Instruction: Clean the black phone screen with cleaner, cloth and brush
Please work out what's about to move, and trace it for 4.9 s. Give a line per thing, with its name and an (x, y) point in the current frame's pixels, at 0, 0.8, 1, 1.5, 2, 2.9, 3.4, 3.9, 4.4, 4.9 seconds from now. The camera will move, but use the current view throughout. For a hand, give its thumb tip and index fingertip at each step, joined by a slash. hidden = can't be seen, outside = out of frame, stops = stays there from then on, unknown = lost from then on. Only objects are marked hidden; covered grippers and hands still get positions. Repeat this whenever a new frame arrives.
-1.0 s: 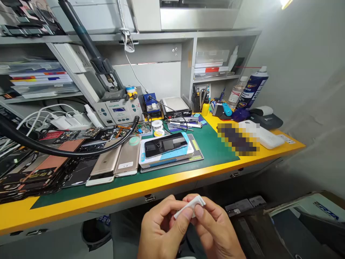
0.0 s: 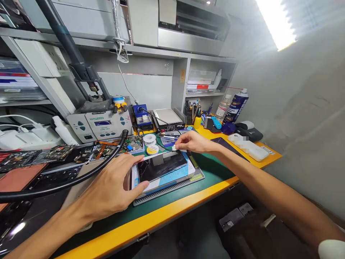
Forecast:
white cleaning cloth: (175, 147) (180, 158) (180, 164) (179, 158) (150, 173) (153, 170) (172, 155) (179, 146) (175, 151) (146, 160)
black smartphone: (162, 165) (161, 166) (161, 166) (160, 167) (161, 164) (162, 164) (158, 168) (162, 166) (161, 166) (152, 171)
left hand: (145, 182)/(144, 158) (146, 181)/(142, 157) (146, 181)/(142, 157) (142, 184)/(142, 160) (142, 182)/(141, 159) (143, 184)/(141, 158) (143, 184)/(140, 159) (142, 183)/(139, 159) (142, 183)/(136, 159) (140, 184)/(135, 157)
right hand: (174, 148)/(177, 150) (181, 157)/(184, 162) (181, 165)/(184, 171) (181, 157)/(184, 162) (156, 177)/(153, 178) (160, 179)/(156, 180) (177, 159)/(174, 162) (184, 145)/(183, 148) (176, 151)/(179, 156) (150, 159)/(150, 163)

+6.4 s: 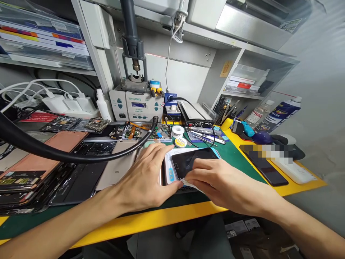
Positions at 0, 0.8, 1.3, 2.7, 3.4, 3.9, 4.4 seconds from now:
white cleaning cloth: (187, 183) (215, 216) (231, 204) (196, 129) (191, 141) (192, 146) (201, 143)
black smartphone: (194, 160) (207, 175) (213, 160) (186, 153) (177, 145) (170, 138) (177, 130)
left hand: (179, 180)/(176, 148) (189, 191)/(192, 156) unknown
right hand: (195, 181)/(190, 189) (219, 197)/(198, 218) (222, 183)/(220, 201) (196, 133)/(201, 138) (192, 143)/(200, 155) (189, 145)/(200, 168) (199, 139)/(207, 167)

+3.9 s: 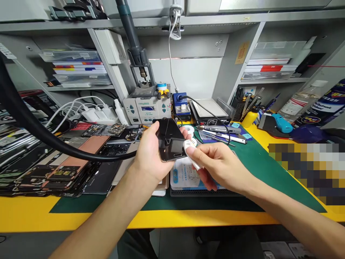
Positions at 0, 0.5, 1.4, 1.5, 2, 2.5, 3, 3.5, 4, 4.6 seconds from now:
white cleaning cloth: (190, 147) (201, 144) (197, 148) (200, 145) (205, 146) (204, 154) (204, 154) (206, 154) (200, 174) (203, 173)
black smartphone: (171, 140) (176, 130) (170, 128) (171, 127) (171, 130) (175, 136) (175, 132) (167, 126) (178, 123) (181, 126)
left hand: (162, 121)/(178, 120) (160, 117)/(183, 114) (149, 111)/(182, 110) (146, 111)/(178, 108) (147, 115)/(173, 111) (155, 117)/(178, 114) (152, 109)/(189, 111) (136, 103)/(181, 101) (146, 97)/(205, 112) (158, 100)/(201, 113)
right hand: (185, 147)/(201, 172) (196, 140)/(209, 171) (193, 146)/(206, 174) (197, 141)/(207, 170) (201, 138)/(215, 160) (198, 159)/(196, 157) (202, 164)/(195, 162) (206, 163)/(197, 163) (196, 167)/(202, 175) (198, 166)/(203, 175)

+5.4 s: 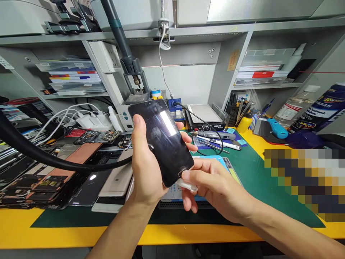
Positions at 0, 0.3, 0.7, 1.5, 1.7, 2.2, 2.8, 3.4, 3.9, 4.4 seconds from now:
white cleaning cloth: (187, 186) (186, 186) (181, 190) (185, 194) (185, 194) (187, 193) (186, 191) (185, 193) (185, 195) (180, 196)
black smartphone: (163, 141) (162, 141) (164, 143) (165, 143) (165, 143) (165, 143) (169, 145) (171, 146) (174, 148) (174, 149)
left hand: (137, 115)/(180, 121) (138, 118)/(177, 122) (136, 116)/(179, 120) (137, 113)/(192, 130) (138, 114)/(191, 128) (140, 114)/(191, 129) (147, 117)/(187, 128) (149, 118)/(189, 127) (157, 119)/(192, 125) (156, 119)/(191, 135)
right hand: (179, 173)/(190, 188) (178, 170)/(187, 189) (182, 184)/(186, 193) (179, 187)/(183, 195) (180, 187)/(183, 196) (180, 184)/(183, 196) (181, 181)/(189, 198) (184, 184)/(189, 201) (173, 184)/(187, 204) (176, 186)/(196, 213)

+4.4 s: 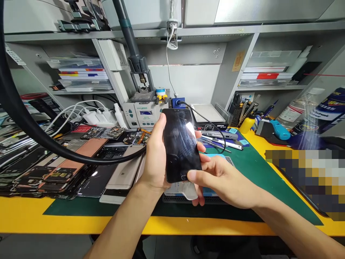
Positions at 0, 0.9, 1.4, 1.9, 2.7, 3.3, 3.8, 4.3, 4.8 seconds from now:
white cleaning cloth: (184, 190) (238, 162) stops
black smartphone: (181, 145) (184, 152) (189, 159) (187, 162) stops
white toothbrush with dark grip: (222, 142) (222, 142) (222, 142) (264, 138) (226, 180) (220, 179) stops
left hand: (164, 116)/(197, 132) (189, 130)/(190, 140) (195, 141)/(183, 136) (188, 148)/(179, 140) (177, 200)/(186, 185) (178, 205)/(183, 186) stops
right hand: (183, 179)/(200, 205) (238, 134)/(241, 141) (222, 143)/(224, 139) (259, 142)/(256, 138) (236, 183)/(228, 180) (233, 184)/(227, 180) (236, 186)/(229, 182) stops

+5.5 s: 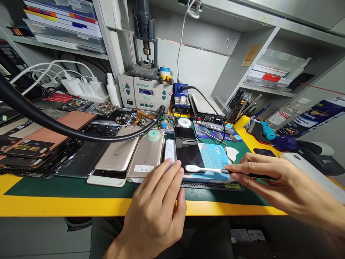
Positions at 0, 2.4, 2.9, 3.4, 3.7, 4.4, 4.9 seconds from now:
white toothbrush with dark grip: (224, 171) (236, 175) (234, 175) (227, 174) (227, 173) (230, 171) (244, 173)
right hand: (234, 176)/(225, 172) (251, 187)/(236, 175) (248, 183)/(234, 171) (239, 181)/(226, 171) (242, 181)/(228, 170) (236, 176)/(225, 169) (255, 179)/(240, 173)

